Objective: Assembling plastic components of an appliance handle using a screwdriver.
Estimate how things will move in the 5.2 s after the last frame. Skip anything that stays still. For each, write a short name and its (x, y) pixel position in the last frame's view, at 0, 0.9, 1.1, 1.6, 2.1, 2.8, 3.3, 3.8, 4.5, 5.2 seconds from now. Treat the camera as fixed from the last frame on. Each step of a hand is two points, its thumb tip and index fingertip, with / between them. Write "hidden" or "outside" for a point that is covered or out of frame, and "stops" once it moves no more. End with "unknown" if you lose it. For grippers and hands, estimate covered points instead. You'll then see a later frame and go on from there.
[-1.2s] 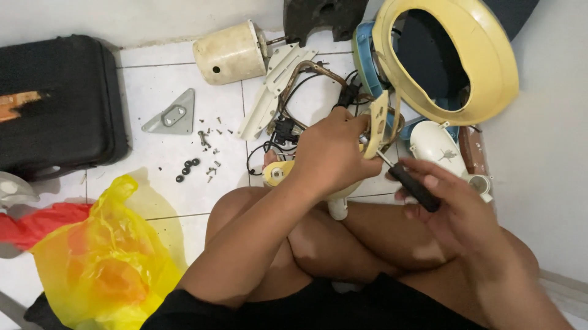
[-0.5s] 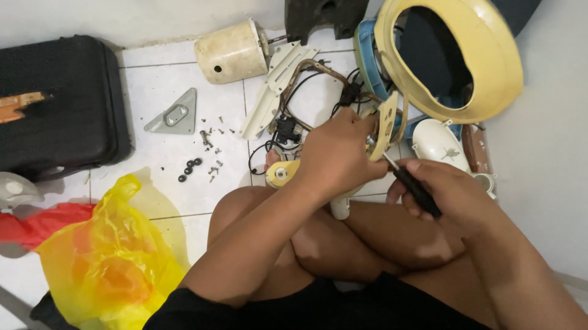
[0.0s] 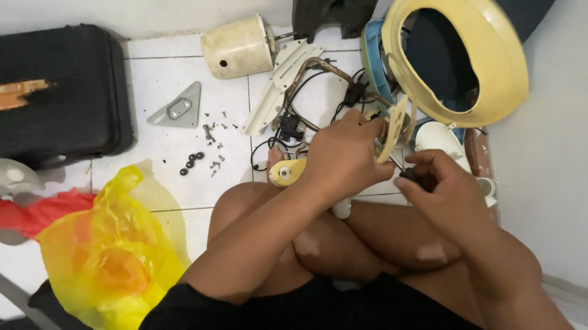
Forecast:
black-handled screwdriver: (412, 176) (412, 178) (412, 188) (410, 179) (409, 177) (414, 181) (410, 178) (410, 178) (418, 190) (417, 180)
right hand: (404, 187)/(409, 167) (402, 191)/(417, 165) (420, 171)/(397, 191) (401, 186)/(406, 170) (399, 182)/(414, 175) (424, 178)/(406, 180) (413, 185)/(415, 158) (401, 181)/(411, 166) (412, 167)/(408, 183) (428, 178)/(409, 166)

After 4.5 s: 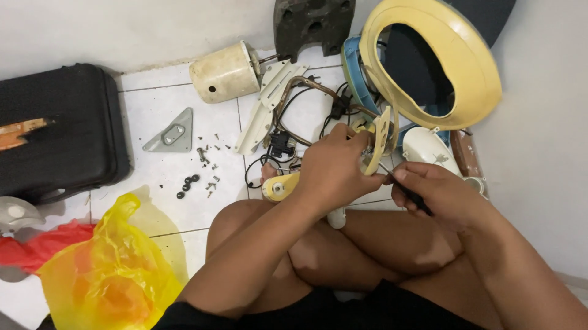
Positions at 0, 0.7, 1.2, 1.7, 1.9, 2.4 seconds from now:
black-handled screwdriver: (407, 191) (405, 181) (396, 178) (407, 174) (407, 172) (414, 177)
left hand: (379, 175)/(368, 140) (376, 173)/(361, 138) (380, 172)/(361, 138) (380, 176)/(362, 129) (374, 163)/(357, 128) (357, 146)/(368, 133)
right hand: (399, 169)/(397, 185) (414, 179)/(396, 168) (387, 180)/(399, 180) (394, 176)/(399, 162) (397, 175)/(399, 163) (407, 175)/(406, 163)

